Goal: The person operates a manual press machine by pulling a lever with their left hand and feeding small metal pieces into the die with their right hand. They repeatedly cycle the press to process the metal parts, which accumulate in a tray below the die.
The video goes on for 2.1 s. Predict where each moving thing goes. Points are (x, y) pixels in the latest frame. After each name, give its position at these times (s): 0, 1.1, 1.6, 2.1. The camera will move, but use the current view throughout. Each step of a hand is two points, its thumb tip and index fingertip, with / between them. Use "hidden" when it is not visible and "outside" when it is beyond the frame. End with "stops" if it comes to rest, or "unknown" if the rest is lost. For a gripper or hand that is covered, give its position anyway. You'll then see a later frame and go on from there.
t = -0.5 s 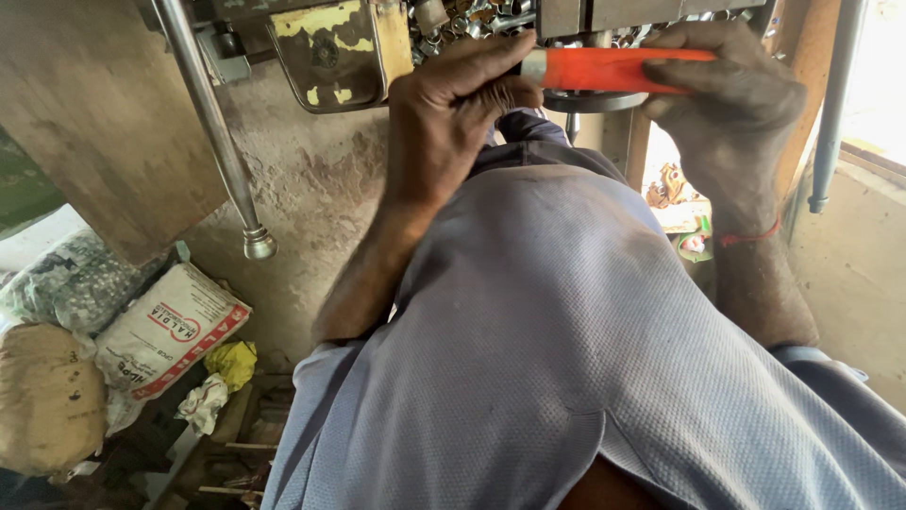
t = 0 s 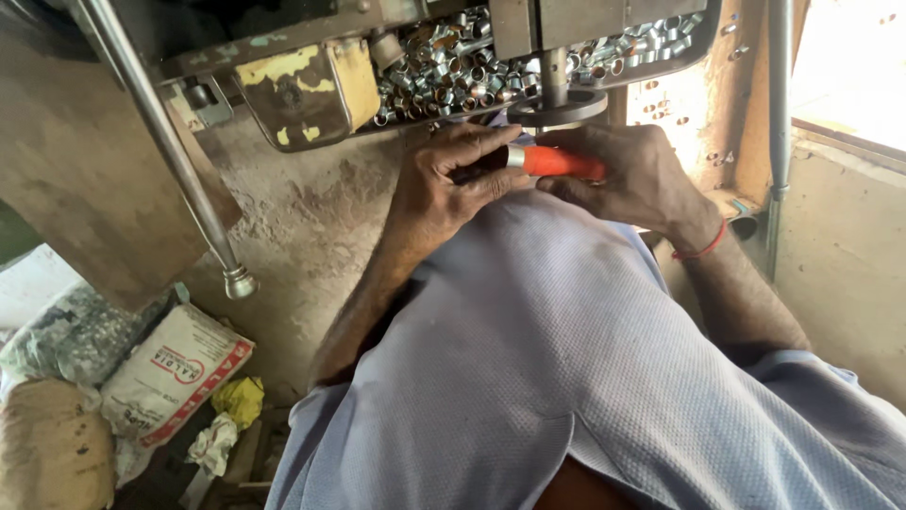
red-handled tool: (562, 163) (696, 81) (614, 25) (614, 25)
small silver metal ring: (515, 157) (495, 108) (561, 72) (563, 109)
left hand: (522, 184)/(516, 133) (510, 130)/(461, 54) (573, 97)/(497, 13) (560, 128)/(544, 19)
right hand: (547, 187)/(550, 131) (688, 98)/(665, 102) (645, 67)/(639, 65) (613, 113)/(610, 64)

